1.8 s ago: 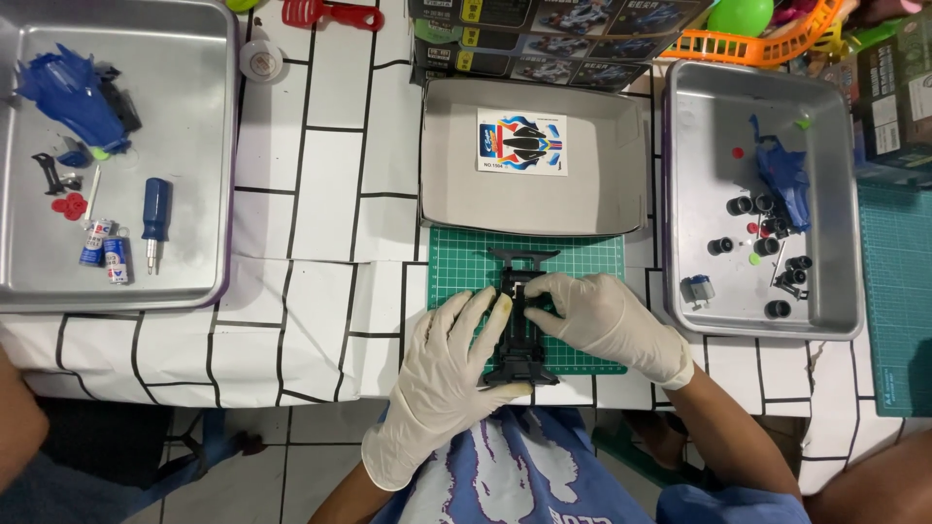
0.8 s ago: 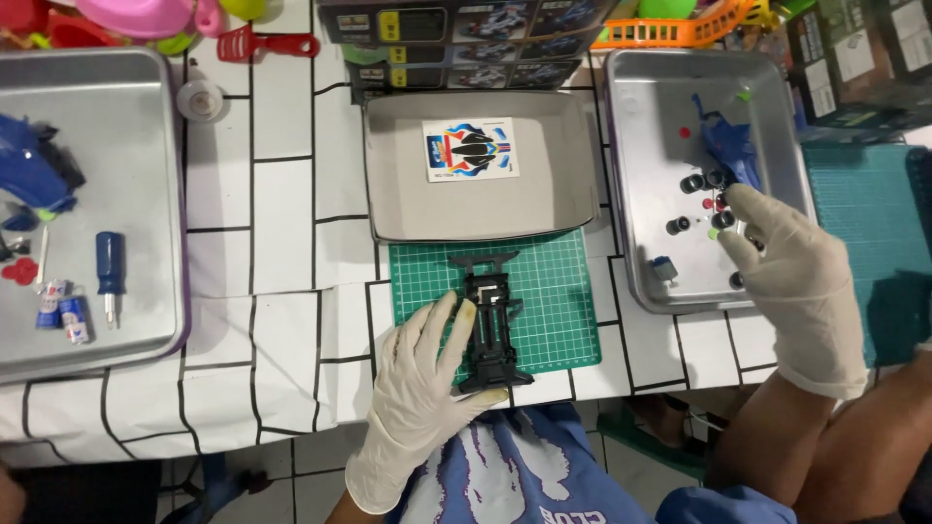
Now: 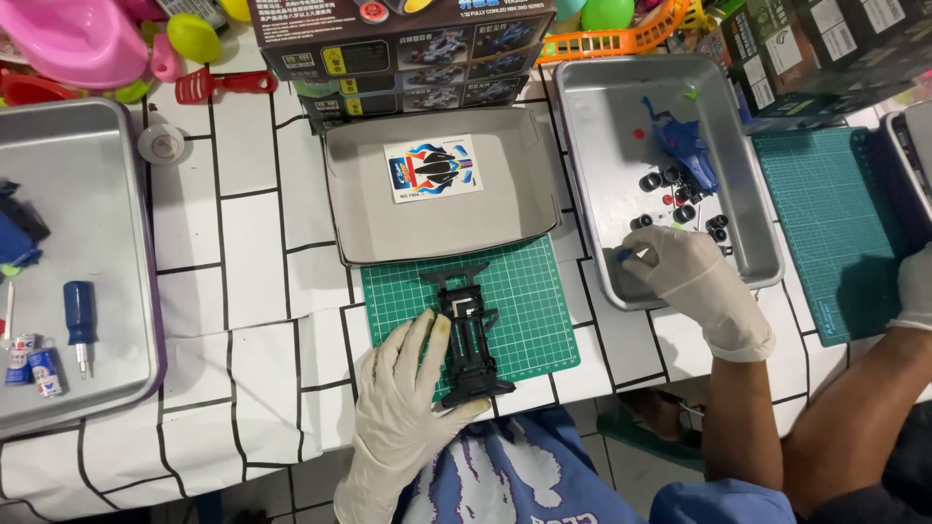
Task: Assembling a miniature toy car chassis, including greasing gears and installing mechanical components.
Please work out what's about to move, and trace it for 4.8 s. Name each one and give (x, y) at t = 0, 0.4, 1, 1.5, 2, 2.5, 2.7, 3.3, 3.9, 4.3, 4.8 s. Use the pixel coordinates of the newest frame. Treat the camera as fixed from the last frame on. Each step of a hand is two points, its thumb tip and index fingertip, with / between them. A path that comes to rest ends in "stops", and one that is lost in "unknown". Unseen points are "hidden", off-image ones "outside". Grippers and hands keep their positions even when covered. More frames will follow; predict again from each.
small silver and blue motor: (628, 255) (628, 255) (628, 255) (632, 251) (636, 248) (640, 244) (635, 246) (481, 294) (466, 302) stops
right hand: (627, 261)/(628, 243) (630, 263)/(632, 238) (639, 245)/(634, 231) (628, 250)/(622, 258) (631, 249)/(638, 233) (638, 247)/(641, 235) (640, 247)/(643, 238) (494, 305)/(490, 294) (477, 308)/(471, 302) (479, 306)/(465, 301) (482, 323)/(477, 317)

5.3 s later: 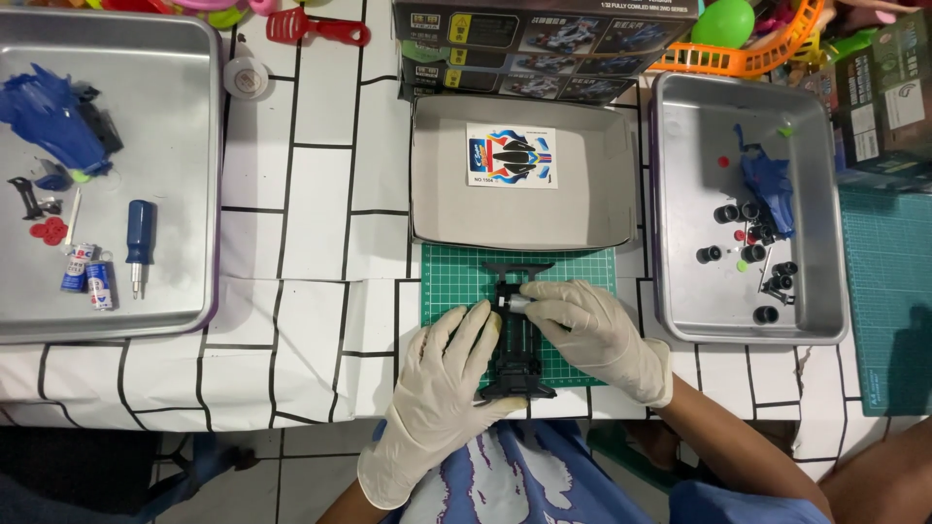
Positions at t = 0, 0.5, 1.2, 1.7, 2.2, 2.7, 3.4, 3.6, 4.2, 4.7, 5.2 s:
small silver and blue motor: (518, 303) (518, 299) (561, 294) hidden hidden hidden (567, 311) (567, 311) (515, 302) stops
right hand: (530, 307)/(535, 306) (527, 304)/(524, 296) (575, 300)/(571, 296) (526, 324)/(532, 309) (525, 320)/(529, 302) (528, 312)/(524, 307) (570, 325)/(572, 305) (571, 316)/(567, 305) (528, 302)/(525, 296) (527, 308)/(526, 300) (528, 327)/(521, 303)

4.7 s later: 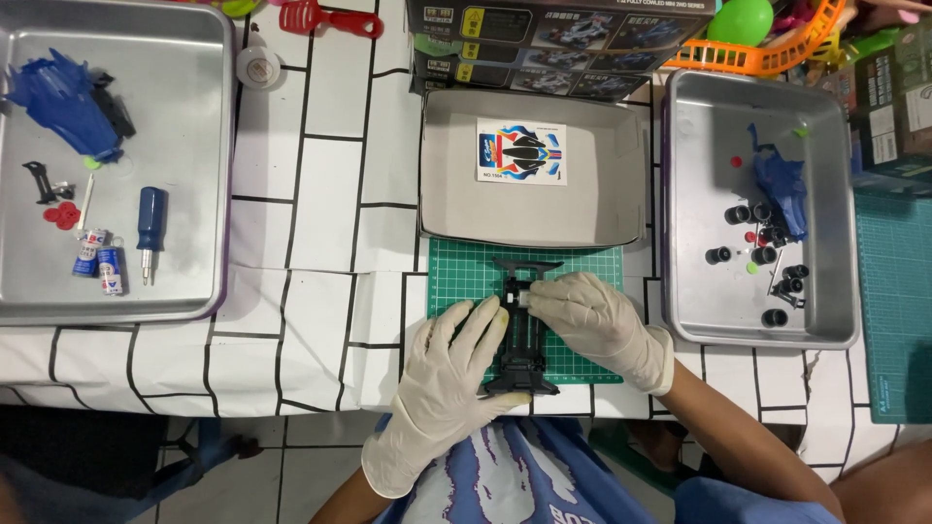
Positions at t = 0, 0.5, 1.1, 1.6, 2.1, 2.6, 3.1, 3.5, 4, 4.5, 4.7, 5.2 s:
tiny metal part: hidden hidden hidden hidden hidden hidden hidden hidden (749, 236) (750, 242) (751, 244) (759, 260)
right hand: (533, 304)/(532, 296) (534, 324)/(527, 300) (535, 310)/(529, 295) (517, 311)/(533, 294) (599, 301)/(597, 270) (754, 266)/(753, 273) (761, 266)/(750, 262) (766, 252)/(764, 251) (751, 241)/(753, 241) (736, 252)/(728, 241) (748, 249)/(749, 232) (759, 267)/(764, 256)

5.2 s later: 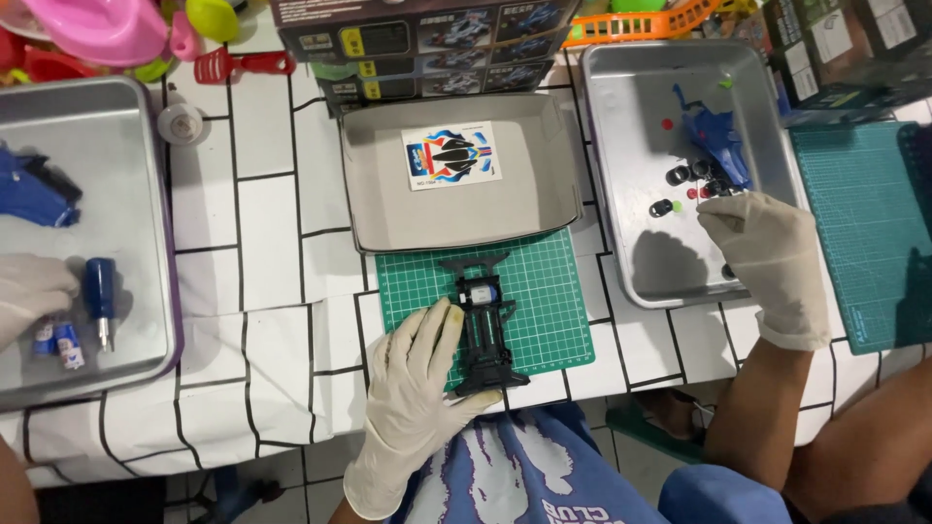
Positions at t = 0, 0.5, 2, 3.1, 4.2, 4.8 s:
left hand: (508, 393)/(456, 313) (500, 398)/(461, 326) (498, 363)/(483, 354) (484, 370)/(461, 336) (430, 365)/(411, 340) (54, 322)/(29, 311)
right hand: (702, 219)/(704, 208) (508, 354)/(509, 360) (520, 356)/(508, 351) (557, 343)/(539, 316) (548, 312)/(535, 300) (543, 315)/(531, 303)

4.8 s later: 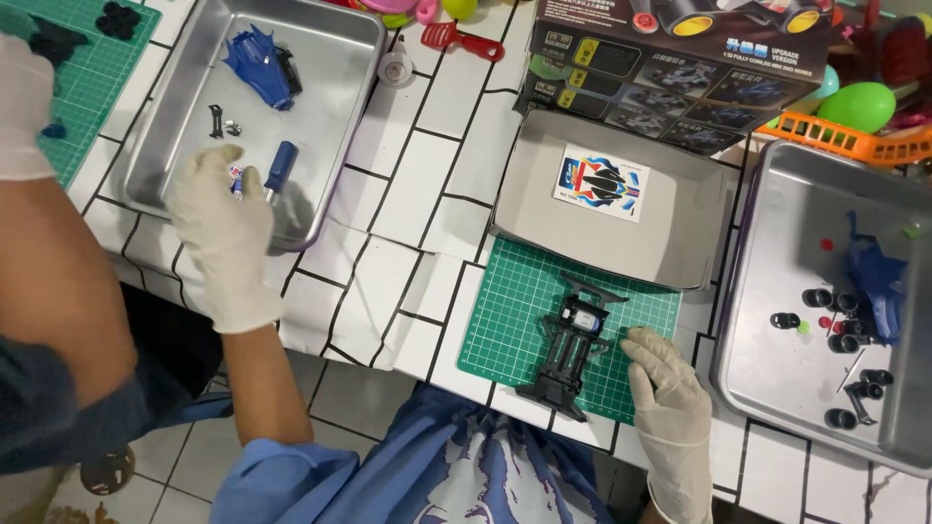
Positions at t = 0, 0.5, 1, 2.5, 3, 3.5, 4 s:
blue and white AA battery: hidden hidden (225, 159) (622, 348) (615, 346) (585, 348) (583, 348)
blue and white AA battery: (237, 183) (228, 183) hidden (536, 353) stops
left hand: (255, 176)/(245, 160) (231, 195)/(214, 191) (227, 172)/(213, 187) (567, 394)/(559, 320) (562, 407)/(558, 327) stops
right hand: (632, 362)/(624, 347) (630, 362)/(621, 345) (633, 362)/(626, 344) (611, 361)/(636, 328) (607, 352)/(626, 330) (583, 344)/(598, 328) (579, 350)/(593, 327)

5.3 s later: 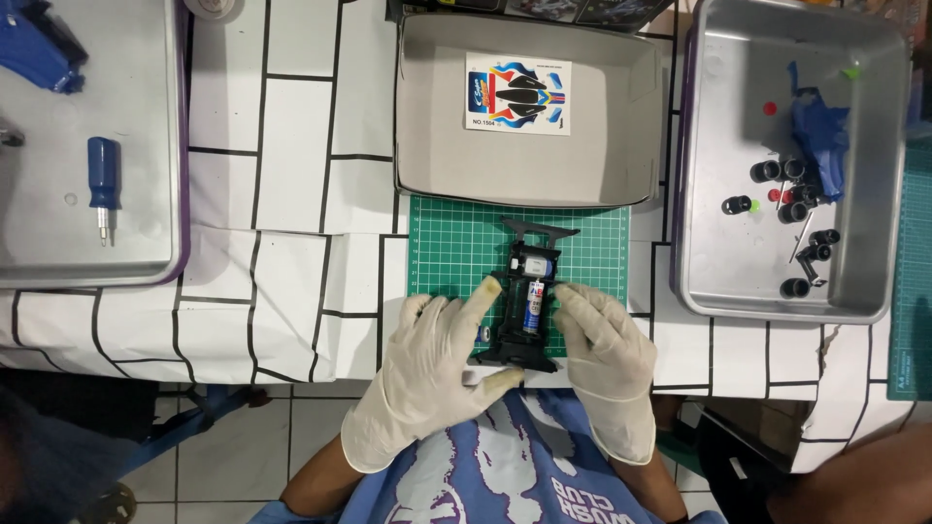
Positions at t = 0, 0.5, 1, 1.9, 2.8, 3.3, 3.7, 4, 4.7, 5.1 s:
black toy car chassis: (527, 295) (527, 295) (527, 295) (527, 295) (527, 295) (511, 290) (519, 294) (530, 308) (527, 316) (527, 316)
blue and white AA battery: (482, 335) (519, 370) (525, 337) (553, 334) (518, 299) (530, 308) stops
left hand: (519, 378)/(492, 283) (509, 366)/(516, 324) (519, 364)/(495, 308) (519, 361)/(495, 312) (522, 362)/(495, 315) (539, 374)/(501, 322) (535, 354)/(500, 311) (529, 360)/(496, 324) (222, 220)/(200, 210) (91, 192)/(80, 190)
right hand: (558, 312)/(558, 298) (533, 378)/(548, 375) (544, 335)/(541, 335) (559, 307)/(566, 310) (523, 322)/(521, 312) (553, 353)/(558, 331) (575, 297)/(589, 264) (574, 280)/(569, 242) (565, 294)/(567, 259) (585, 290)/(578, 260)

